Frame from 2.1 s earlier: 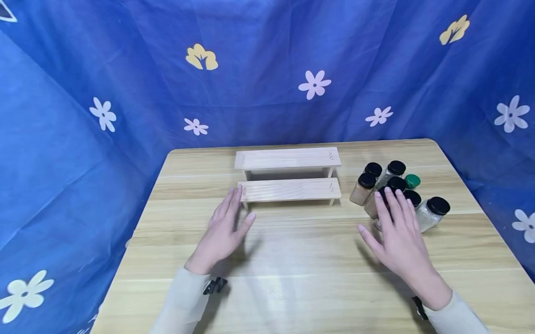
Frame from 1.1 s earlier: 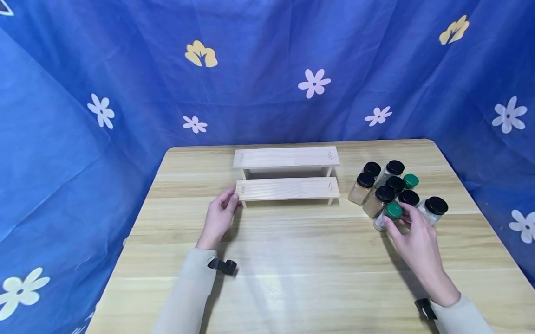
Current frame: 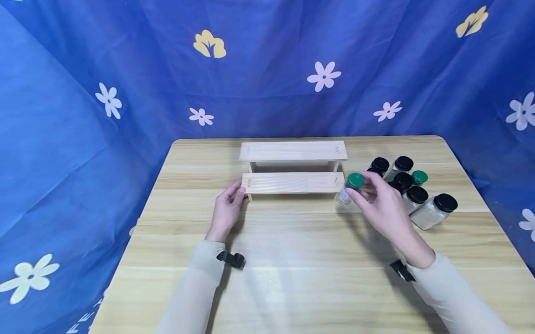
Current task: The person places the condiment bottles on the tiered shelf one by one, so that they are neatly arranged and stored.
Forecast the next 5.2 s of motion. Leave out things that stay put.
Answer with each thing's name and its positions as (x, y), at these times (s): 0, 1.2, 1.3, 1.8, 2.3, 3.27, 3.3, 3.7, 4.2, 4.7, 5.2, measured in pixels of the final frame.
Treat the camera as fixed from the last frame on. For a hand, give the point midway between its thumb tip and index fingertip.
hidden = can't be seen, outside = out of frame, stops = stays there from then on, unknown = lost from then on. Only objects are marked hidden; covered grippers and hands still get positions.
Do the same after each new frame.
small green-capped spice bottle: (351, 187) (252, 139) stops
large black-lidded jar of pale seasoning: (435, 212) (435, 212) (435, 212) (435, 212) (435, 212) (435, 212) (435, 212) (435, 211) (435, 211) (457, 198) (449, 154)
right hand: (339, 183) (234, 131) (231, 131) (245, 131) (292, 146) (422, 188) (424, 189) (425, 204) (425, 209) (446, 192) (437, 148)

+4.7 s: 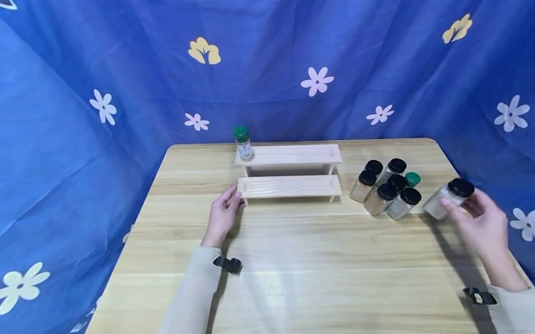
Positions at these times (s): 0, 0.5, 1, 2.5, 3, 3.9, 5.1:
large black-lidded jar of pale seasoning: (448, 199) (439, 157) (356, 146) (263, 144) stops
right hand: (438, 194) (428, 151) (343, 140) (244, 136) (253, 135) (348, 147) (393, 203)

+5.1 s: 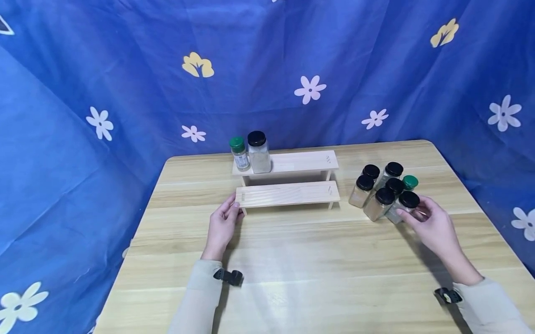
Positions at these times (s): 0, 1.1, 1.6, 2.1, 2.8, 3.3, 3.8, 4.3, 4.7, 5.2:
black-lidded jar of gray seasoning: (403, 208) (401, 160) (340, 151) (296, 151) (284, 150) stops
small green-capped spice bottle: (408, 185) (408, 185) (408, 185) (408, 185) (408, 185) (408, 185) (408, 186) (407, 187) (408, 187) (419, 180)
right hand: (392, 207) (391, 155) (328, 145) (281, 146) (270, 143) (312, 143) (379, 155) (398, 182) (392, 191) (404, 182)

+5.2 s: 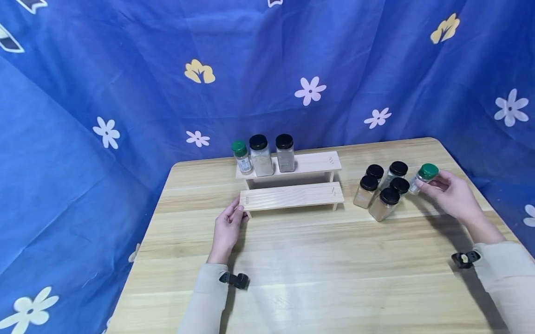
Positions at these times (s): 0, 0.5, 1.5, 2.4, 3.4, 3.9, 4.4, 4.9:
small green-capped spice bottle: (423, 178) (421, 152) (314, 146) (303, 153) stops
right hand: (408, 181) (406, 154) (300, 147) (291, 152) (388, 174) (391, 188) (384, 192) (392, 181)

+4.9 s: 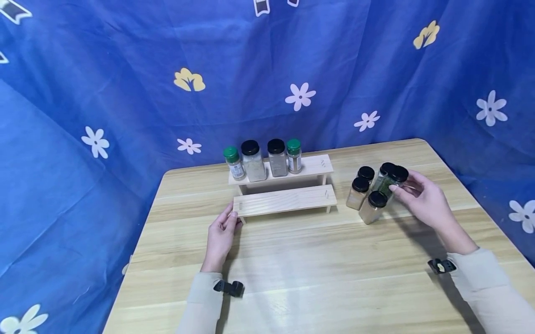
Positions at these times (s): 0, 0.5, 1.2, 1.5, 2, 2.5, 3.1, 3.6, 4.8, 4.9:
black-lidded jar of dark green herbs: (392, 182) (388, 161) (331, 151) (321, 152) stops
black-lidded jar of brown spice: (373, 208) (373, 208) (373, 208) (373, 208) (373, 208) (373, 208) (373, 208) (374, 207) (340, 206) (331, 204)
right hand: (383, 182) (378, 157) (319, 145) (309, 147) (306, 147) (338, 154) (365, 192) (360, 208) (325, 205) (315, 203)

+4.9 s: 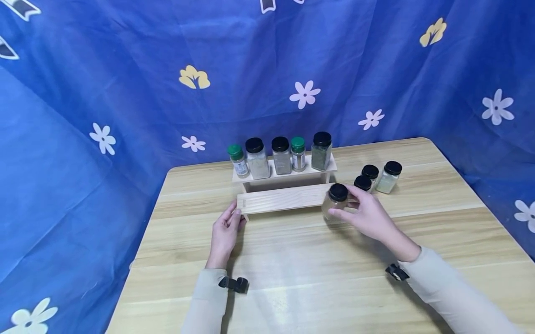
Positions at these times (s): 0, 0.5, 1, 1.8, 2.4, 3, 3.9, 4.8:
black-lidded jar of brown spice: (335, 201) (285, 191) (258, 192) (251, 194) stops
black-lidded jar of pale green seasoning: (389, 177) (389, 177) (389, 177) (389, 177) (389, 177) (389, 177) (388, 177) (394, 159)
right hand: (319, 201) (267, 191) (239, 191) (242, 191) (294, 181) (364, 165) (377, 176) (384, 157)

